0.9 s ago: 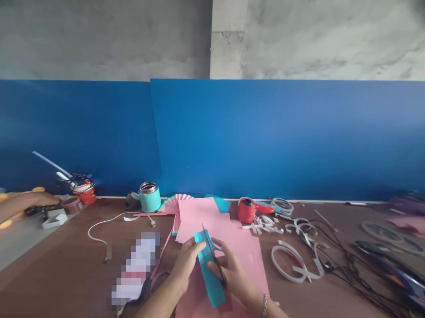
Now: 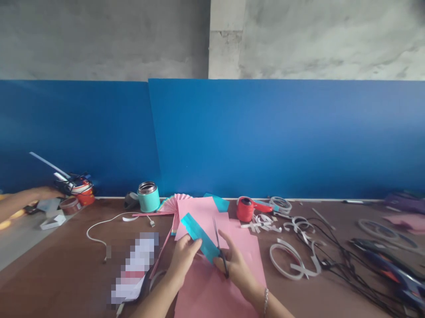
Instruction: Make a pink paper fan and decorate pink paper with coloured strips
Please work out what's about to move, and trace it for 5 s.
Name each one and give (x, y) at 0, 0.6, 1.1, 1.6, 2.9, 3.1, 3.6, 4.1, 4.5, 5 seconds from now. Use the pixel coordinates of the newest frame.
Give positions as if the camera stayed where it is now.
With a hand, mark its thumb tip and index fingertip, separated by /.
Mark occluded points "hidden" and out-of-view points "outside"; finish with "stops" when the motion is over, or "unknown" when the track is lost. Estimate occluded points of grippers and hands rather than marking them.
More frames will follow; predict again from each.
black-handled scissors: (220, 248) (208, 254) stops
wide teal paper strip: (200, 238) (184, 223) (189, 225) (190, 226) stops
left hand: (204, 239)/(205, 242) (190, 229)/(188, 225) (194, 230)/(193, 229) (196, 232)/(194, 228) (196, 232)/(193, 229) (197, 231)/(194, 226) (198, 233)/(195, 227) stops
right hand: (215, 262)/(218, 233) (211, 271)/(207, 261) (209, 268)/(206, 264) stops

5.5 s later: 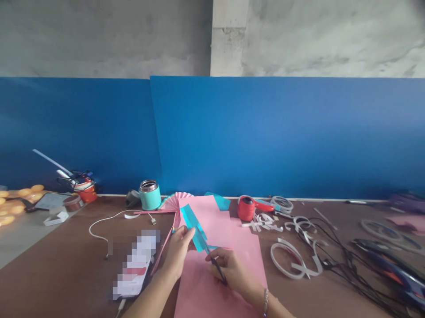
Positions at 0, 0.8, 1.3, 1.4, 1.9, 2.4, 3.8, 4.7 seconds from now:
wide teal paper strip: (194, 228) (198, 231) (197, 233) (197, 234) (198, 237) (200, 239) (201, 241) (202, 246)

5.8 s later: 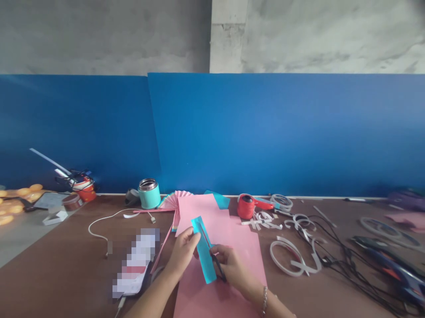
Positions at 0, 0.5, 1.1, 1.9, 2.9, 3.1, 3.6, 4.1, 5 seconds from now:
black-handled scissors: (211, 250) (211, 250) (210, 250) (211, 248) (229, 227) (231, 224) (243, 223) stops
wide teal paper strip: (204, 250) (204, 251) (205, 253) (207, 252) (209, 267) stops
small pink paper sheet: (206, 216) (206, 216) (206, 216) (206, 216) (203, 221) (199, 209) (199, 209) (193, 208) (198, 209)
left hand: (202, 233)/(197, 243) (202, 233)/(196, 244) (204, 235)/(198, 245) (207, 238)/(203, 247) (181, 228)/(180, 218) (180, 217)/(177, 213) (216, 234)/(217, 220) (200, 217)/(208, 202) (203, 226)/(218, 206)
right hand: (207, 264)/(207, 260) (204, 265)/(206, 260) (206, 263)/(206, 260) (207, 262)/(208, 259) (233, 242)/(231, 228) (233, 237)/(232, 225) (240, 231)/(240, 224) stops

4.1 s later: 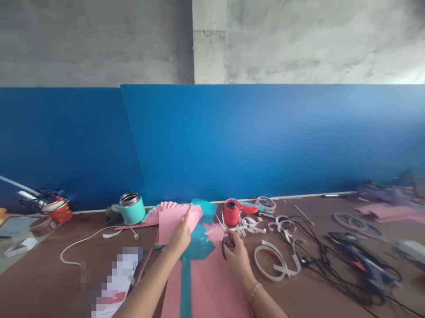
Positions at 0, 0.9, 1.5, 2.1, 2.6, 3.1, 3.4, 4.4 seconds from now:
small pink paper sheet: (177, 222) (181, 223) (201, 230) (193, 231) (200, 225) (199, 226) (199, 227) (204, 229)
teal paper sheet: (201, 245) (201, 245) hidden hidden (191, 248) (191, 249) (191, 250) (185, 236)
left hand: (186, 228)/(195, 211) (189, 238)/(203, 216) (179, 240)/(187, 231) (163, 233)/(167, 226) (154, 231)/(159, 230) (163, 246)/(167, 249) (161, 246)/(166, 245) (156, 226)/(158, 228)
right hand: (223, 242)/(224, 233) (222, 240)/(223, 232) (221, 238)/(222, 232) (217, 243)/(216, 235) (227, 234)/(226, 227) (225, 233)/(226, 228) (224, 235)/(226, 228) (229, 237)/(227, 230)

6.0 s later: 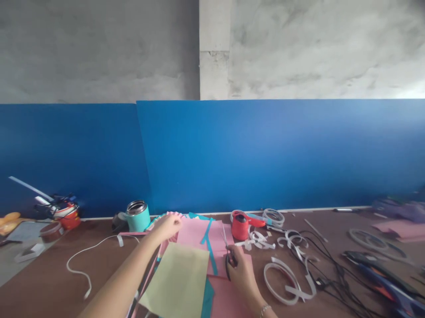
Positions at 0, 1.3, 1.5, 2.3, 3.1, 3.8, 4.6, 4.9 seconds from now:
black-handled scissors: (227, 247) (222, 250) (220, 256) (220, 247) (219, 253) (222, 262) (209, 270) (203, 276)
yellow paper sheet: (179, 281) (183, 285) (183, 286) (192, 287) (201, 284) (194, 281) stops
small creased yellow paper: hidden hidden hidden outside (170, 301) (204, 273) (180, 242) (176, 242)
right hand: (225, 257)/(224, 253) (227, 266)/(221, 255) (228, 271)/(221, 255) (229, 264)/(221, 252) (227, 267)/(219, 254) (213, 269)/(216, 260) (203, 283)/(203, 276) (199, 292)/(198, 287)

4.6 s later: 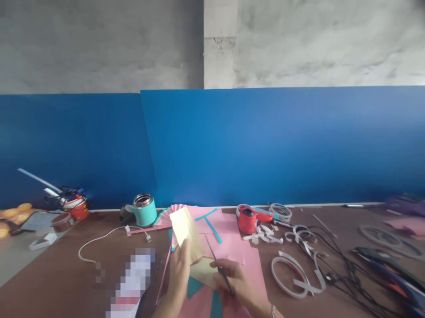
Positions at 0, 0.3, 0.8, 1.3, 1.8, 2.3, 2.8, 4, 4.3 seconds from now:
left hand: (186, 241)/(191, 240) (189, 243)/(190, 239) (199, 249)/(197, 244) stops
right hand: (212, 275)/(210, 267) (208, 284)/(206, 278) (207, 278)/(205, 282) (207, 280)/(206, 281) (207, 281)/(206, 280) (207, 281)/(205, 280) (207, 282)/(206, 280) stops

